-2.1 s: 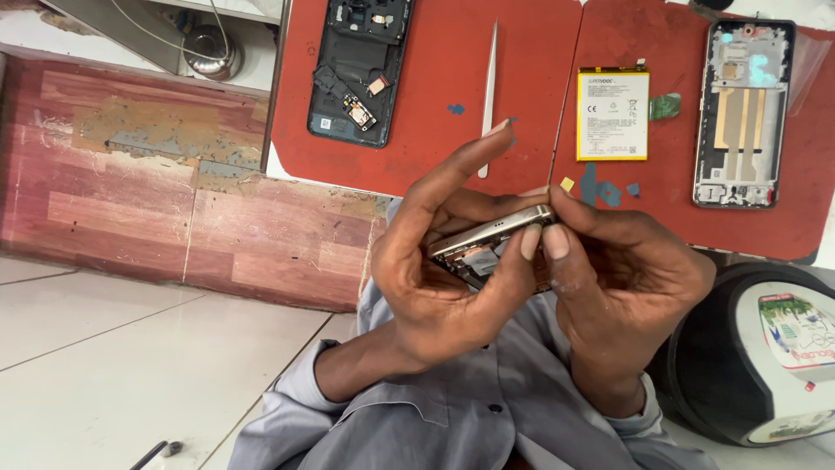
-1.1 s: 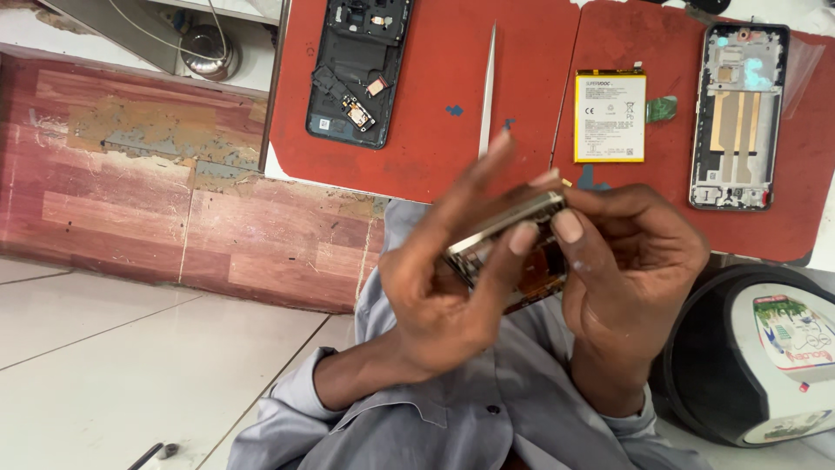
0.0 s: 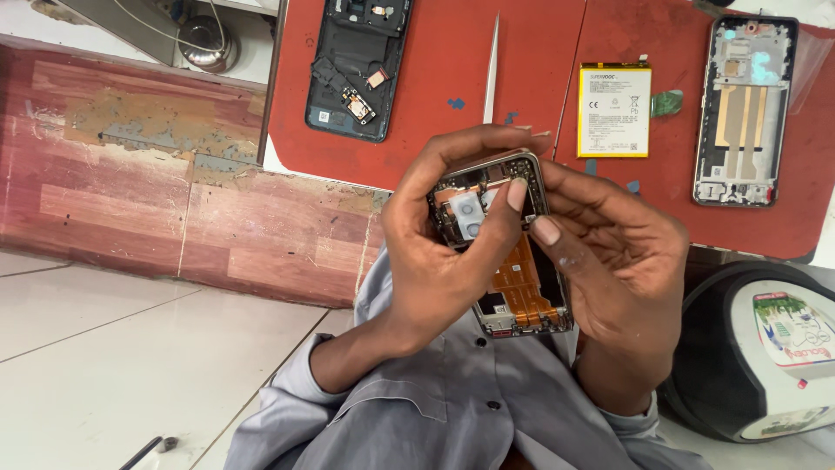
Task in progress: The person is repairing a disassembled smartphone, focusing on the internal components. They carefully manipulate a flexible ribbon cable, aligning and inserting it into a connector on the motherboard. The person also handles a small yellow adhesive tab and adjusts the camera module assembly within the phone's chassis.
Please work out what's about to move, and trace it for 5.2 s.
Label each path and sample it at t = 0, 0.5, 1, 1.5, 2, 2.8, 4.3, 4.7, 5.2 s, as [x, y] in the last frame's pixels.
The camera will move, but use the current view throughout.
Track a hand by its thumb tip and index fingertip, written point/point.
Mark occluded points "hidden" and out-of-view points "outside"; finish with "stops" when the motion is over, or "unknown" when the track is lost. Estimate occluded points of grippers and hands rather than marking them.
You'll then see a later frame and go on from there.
opened smartphone with orange ribbon cable: [504, 245] [501, 245] [499, 245] [498, 246] [499, 245] [502, 245] [515, 252] [514, 260] [514, 289]
left hand: [519, 189]/[510, 151] [518, 182]/[513, 151] [520, 190]/[516, 155] [516, 191]/[514, 156] [516, 191]/[520, 157] [521, 191]/[523, 155] [542, 176]/[545, 125] [559, 196]/[554, 131] [550, 241]/[553, 164]
right hand: [543, 227]/[550, 168] [536, 224]/[545, 169] [537, 227]/[551, 170] [533, 229]/[548, 169] [538, 228]/[549, 168] [540, 228]/[557, 165] [546, 215]/[562, 142] [581, 215]/[570, 151] [578, 239]/[569, 172]

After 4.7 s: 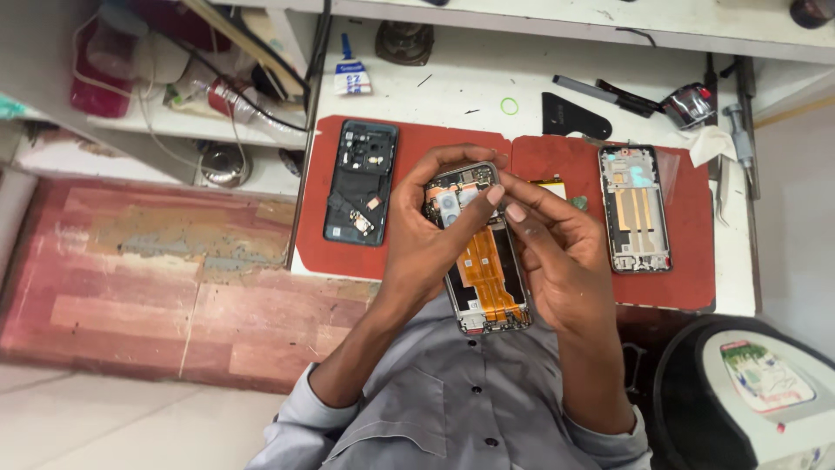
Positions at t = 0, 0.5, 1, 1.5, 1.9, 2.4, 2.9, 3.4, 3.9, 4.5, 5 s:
opened smartphone with orange ribbon cable: [478, 249] [481, 271] [481, 285] [472, 272] [460, 267] [468, 270] [469, 280] [469, 285] [462, 285] [464, 282] [457, 277]
left hand: [499, 194]/[490, 157] [497, 223]/[491, 175] [501, 228]/[493, 170] [477, 213]/[496, 166] [454, 180]/[453, 139] [440, 204]/[475, 176] [447, 224]/[485, 192] [449, 229]/[487, 202] [436, 221]/[480, 195] [439, 219]/[481, 201] [414, 207]/[463, 182]
right hand: [517, 213]/[505, 177] [518, 230]/[506, 191] [530, 236]/[505, 199] [513, 260]/[500, 211] [489, 290]/[477, 231] [479, 271]/[467, 239] [475, 259]/[469, 256] [466, 253]/[473, 264] [470, 253]/[468, 266] [469, 254]/[475, 258] [481, 262]/[481, 242]

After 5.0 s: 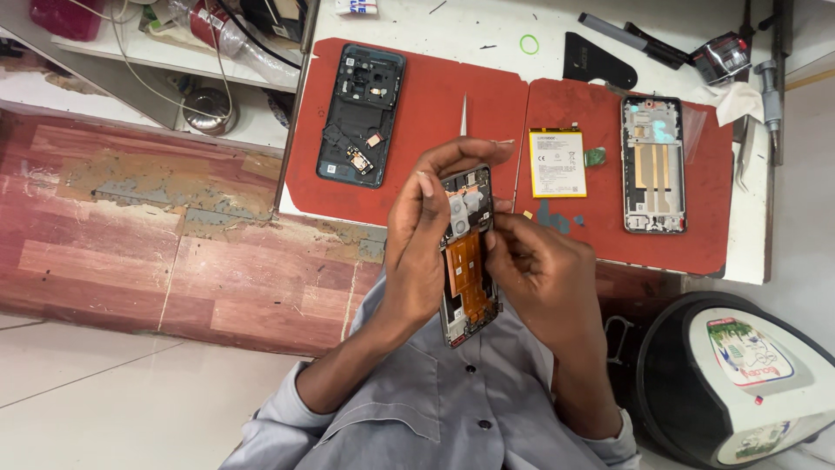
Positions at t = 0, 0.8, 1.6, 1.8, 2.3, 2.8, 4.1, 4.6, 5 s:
opened smartphone with orange ribbon cable: [466, 256] [465, 250] [472, 257] [476, 255] [475, 253] [477, 255] [483, 258] [457, 233] [456, 235]
left hand: [425, 175]/[481, 149] [417, 164]/[470, 142] [442, 186]/[493, 167] [450, 193]/[497, 170] [446, 188]/[492, 164] [452, 190]/[501, 169] [463, 195]/[512, 175] [484, 210]/[445, 141] [486, 214]/[461, 145]
right hand: [490, 240]/[492, 218] [492, 250]/[493, 222] [492, 229]/[483, 225] [490, 229]/[479, 224] [479, 246]/[475, 213] [490, 222]/[479, 204] [482, 241]/[482, 207] [496, 238]/[492, 184] [497, 241]/[492, 192]

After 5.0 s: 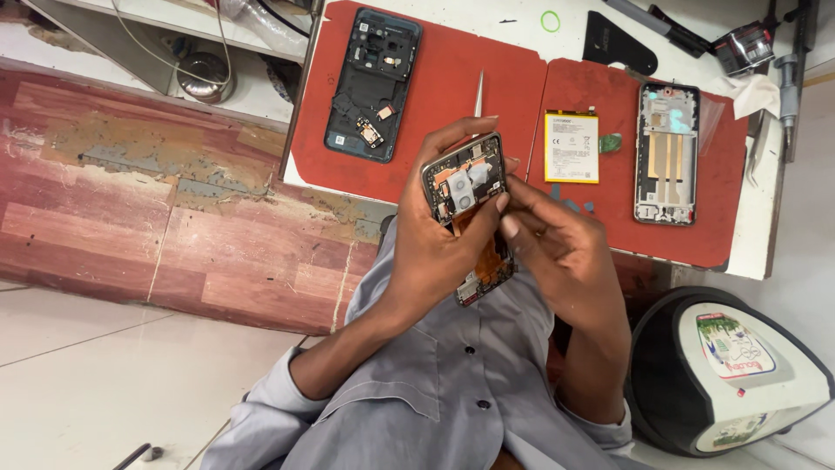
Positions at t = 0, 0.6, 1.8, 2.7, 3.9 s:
opened smartphone with orange ribbon cable: [470, 219] [455, 197] [462, 190] [436, 184] [454, 196]
left hand: [504, 199]/[484, 125] [488, 161]/[457, 92] [487, 170]/[474, 116] [469, 152]/[431, 93] [482, 183]/[458, 113]
right hand: [510, 227]/[508, 178] [500, 218]/[500, 181] [490, 209]/[504, 183] [491, 193]/[507, 182] [484, 191]/[497, 167]

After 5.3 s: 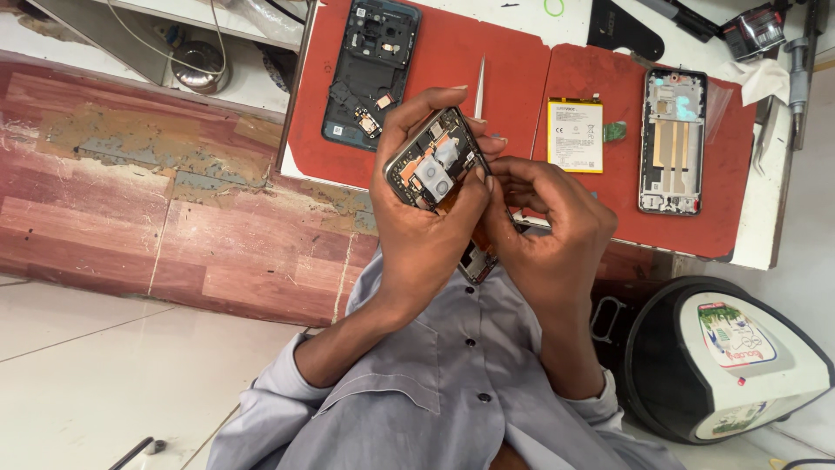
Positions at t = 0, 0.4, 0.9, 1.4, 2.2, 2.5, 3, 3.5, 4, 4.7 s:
opened smartphone with orange ribbon cable: [447, 193] [451, 196] [448, 186] [473, 186] [516, 169] [518, 162] [527, 162] [521, 150] [518, 158] [505, 166]
left hand: [482, 175]/[452, 106] [483, 178]/[456, 106] [473, 157]/[434, 76] [492, 165]/[487, 93] [541, 154]/[563, 58] [577, 100]/[565, 53] [557, 73]/[570, 33] [535, 63]/[571, 33] [532, 70]/[572, 43] [540, 121]/[549, 57]
right hand: [490, 179]/[501, 161] [498, 186]/[502, 168] [515, 225]/[509, 187] [502, 222]/[502, 191] [523, 207]/[520, 190] [533, 188]/[527, 184] [537, 160]/[531, 176] [532, 122]/[524, 161] [535, 116]/[532, 165] [542, 135]/[535, 170]

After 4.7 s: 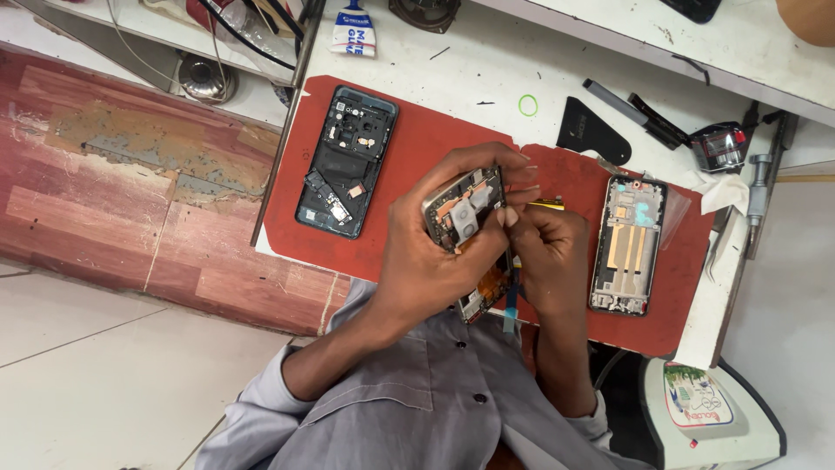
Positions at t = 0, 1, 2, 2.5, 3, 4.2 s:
left hand: [500, 213]/[509, 164] [491, 242]/[513, 184] [493, 206]/[488, 130] [496, 215]/[489, 142] [490, 214]/[483, 145] [475, 206]/[498, 183]
right hand: [509, 211]/[503, 240] [519, 226]/[499, 235] [522, 231]/[508, 239] [516, 244]/[504, 247] [512, 241]/[508, 244] [492, 214]/[492, 221]

